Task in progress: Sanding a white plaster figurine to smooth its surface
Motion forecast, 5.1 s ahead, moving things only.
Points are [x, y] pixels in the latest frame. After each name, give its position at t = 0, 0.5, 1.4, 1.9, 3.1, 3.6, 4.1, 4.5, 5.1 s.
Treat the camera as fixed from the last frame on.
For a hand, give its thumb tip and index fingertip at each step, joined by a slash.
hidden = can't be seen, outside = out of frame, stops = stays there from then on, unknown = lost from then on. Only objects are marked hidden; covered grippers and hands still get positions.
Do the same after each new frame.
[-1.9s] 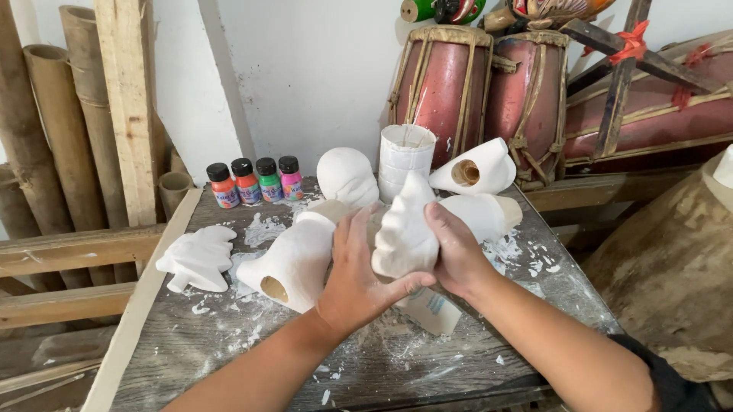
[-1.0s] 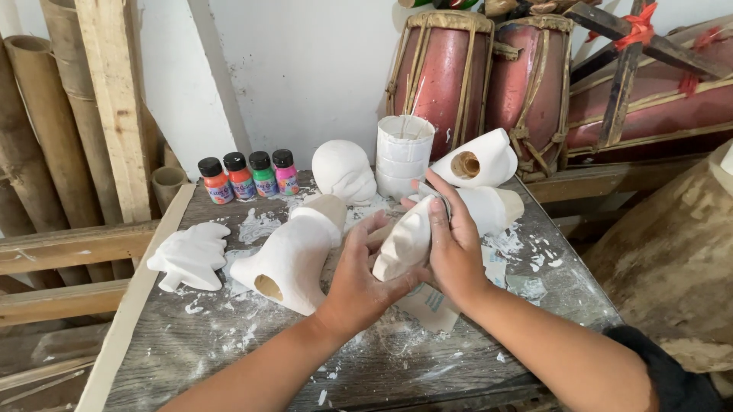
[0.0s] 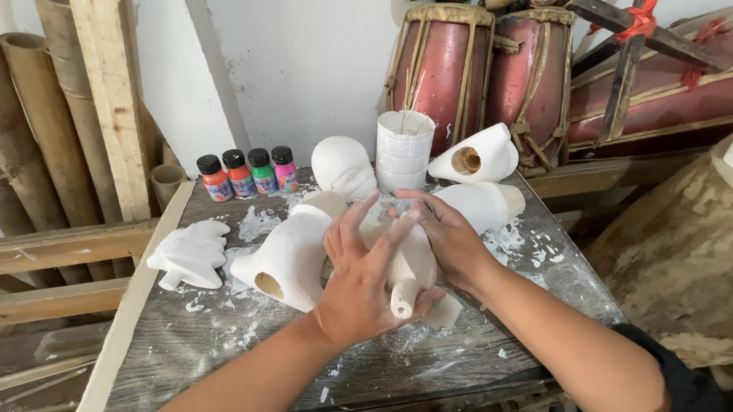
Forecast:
white plaster figurine head with peg: [409, 259] [390, 259] [381, 262] [378, 262] [374, 258] [369, 256] stops
small gray sandpaper piece: [403, 207] [393, 220] hidden hidden hidden hidden hidden hidden hidden
left hand: [445, 294]/[419, 212] [433, 290]/[432, 245] [387, 257]/[379, 212] [382, 256]/[372, 211] [391, 252]/[376, 204] [389, 255]/[374, 204] [393, 265]/[380, 210] stops
right hand: [410, 204]/[397, 195] [404, 211]/[381, 206] [400, 243]/[377, 220] [399, 235]/[375, 220] [398, 234]/[373, 229] [399, 257]/[376, 238] [396, 235]/[374, 230] [402, 261]/[381, 243] [400, 251]/[375, 233]

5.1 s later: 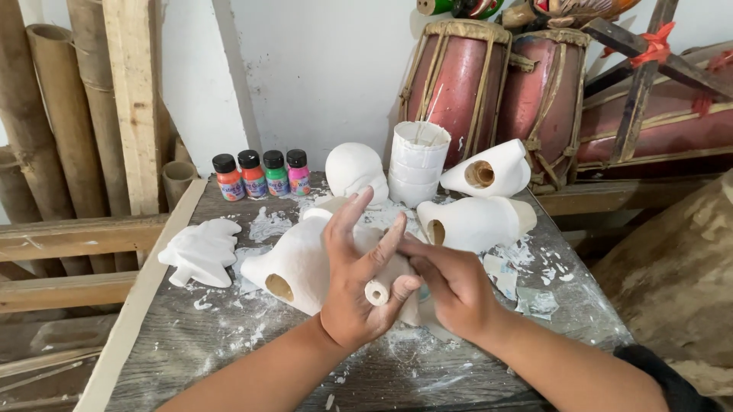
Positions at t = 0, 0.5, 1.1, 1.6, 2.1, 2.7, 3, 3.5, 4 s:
white plaster figurine head with peg: [389, 268] [391, 267] [393, 265] [400, 260] [408, 241] [407, 242] [408, 241] [394, 242] [395, 245]
small gray sandpaper piece: hidden hidden hidden [413, 222] [425, 206] [429, 208] [433, 206] [407, 236] [404, 234]
left hand: [414, 280]/[404, 220] [407, 278]/[398, 220] [407, 274]/[395, 216] [428, 297]/[384, 212] [434, 279]/[388, 202] [425, 265]/[374, 203] [432, 275]/[373, 208] [424, 281]/[378, 217] [429, 282]/[378, 220]
right hand: [417, 261]/[392, 242] [416, 245]/[390, 232] [417, 248]/[394, 234] [433, 224]/[404, 210] [442, 224]/[420, 203] [446, 218]/[426, 209] [445, 216]/[424, 205] [426, 253]/[406, 236] [427, 250]/[409, 228]

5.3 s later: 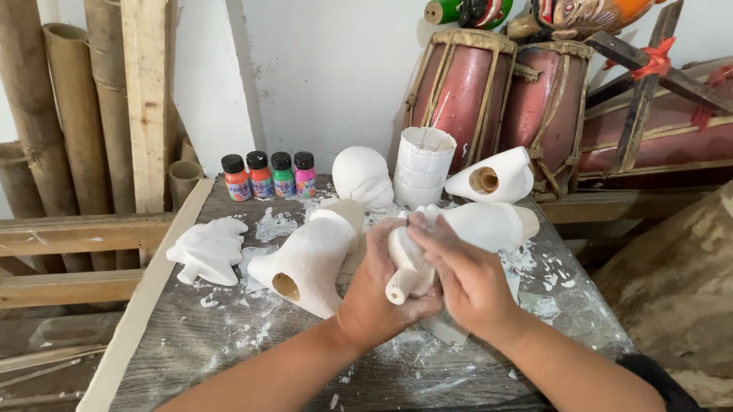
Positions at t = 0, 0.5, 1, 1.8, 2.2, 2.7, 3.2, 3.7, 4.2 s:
small gray sandpaper piece: hidden [423, 217] [422, 218] [422, 220] [419, 219] [423, 220] [407, 246] [427, 217] [419, 229]
left hand: [440, 296]/[402, 226] [433, 288]/[398, 208] [445, 296]/[405, 220] [436, 284]/[398, 218] [424, 283]/[400, 211] [430, 281]/[389, 213] [430, 274]/[387, 208] stops
right hand: [429, 257]/[415, 231] [442, 237]/[422, 212] [440, 258]/[422, 234] [435, 231]/[416, 214] [431, 241]/[410, 219] [438, 229]/[419, 214] [429, 259]/[401, 239] [438, 239]/[419, 219] [434, 251]/[407, 233]

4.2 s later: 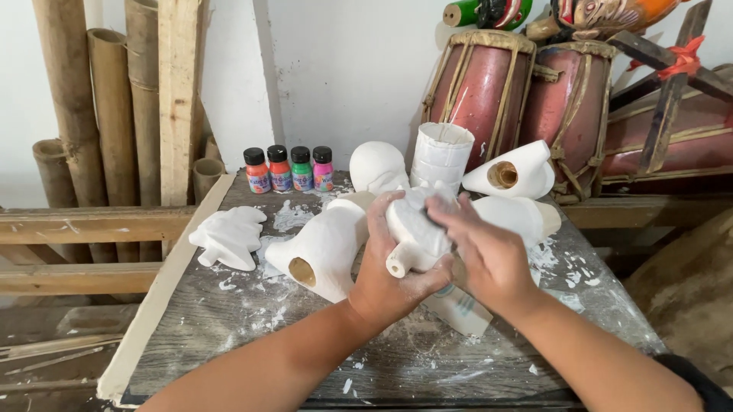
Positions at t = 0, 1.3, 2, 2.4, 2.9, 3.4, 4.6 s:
white plaster figurine head with peg: [417, 231] [433, 235] [432, 235] [420, 233] [425, 232] [414, 229] [417, 229]
small gray sandpaper piece: [435, 208] [455, 195] [446, 197] [431, 206] [442, 201] [419, 227] [431, 205]
left hand: [447, 258]/[398, 189] [453, 268]/[413, 192] [452, 267]/[419, 196] [445, 259]/[412, 194] stops
right hand: [450, 231]/[422, 212] [469, 199]/[449, 184] [460, 208]/[442, 190] [445, 234]/[420, 210] [456, 214]/[435, 196] [443, 242]/[416, 221] [445, 223]/[420, 201]

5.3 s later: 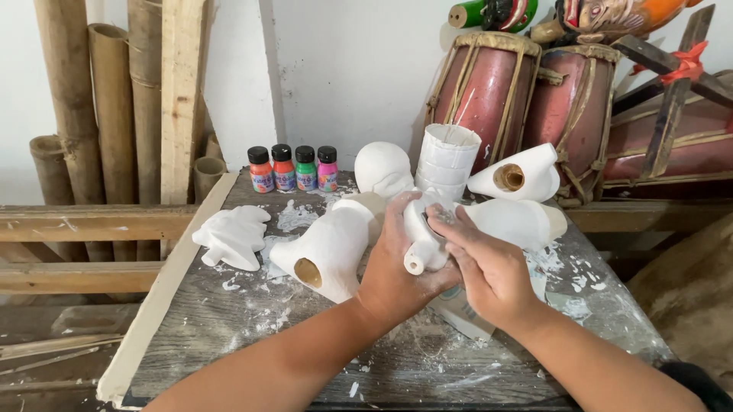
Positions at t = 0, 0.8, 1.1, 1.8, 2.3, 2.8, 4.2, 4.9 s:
small gray sandpaper piece: [434, 221] [449, 204] [449, 203] [443, 209] [445, 204] [437, 221] [441, 203] [444, 201]
right hand: [452, 239]/[426, 215] [463, 215]/[443, 197] [461, 218]/[445, 198] [459, 228]/[435, 204] [459, 219]/[441, 197] [456, 244]/[429, 218] [456, 219]/[438, 201] [461, 215]/[441, 199]

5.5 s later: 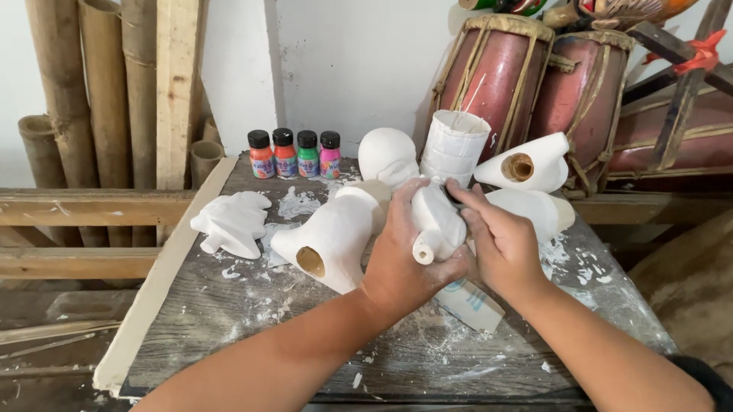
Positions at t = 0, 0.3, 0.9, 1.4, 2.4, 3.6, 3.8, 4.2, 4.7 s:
small gray sandpaper piece: [452, 192] [450, 198] [444, 212] [459, 192] [449, 200] [444, 202] [452, 194] [449, 197] [454, 193]
right hand: [467, 208]/[449, 188] [465, 214]/[447, 191] [465, 228]/[442, 196] [472, 213]/[451, 186] [463, 225]/[443, 197] [463, 228]/[438, 202] [467, 212]/[450, 191] [467, 218]/[441, 192] [472, 211]/[453, 189]

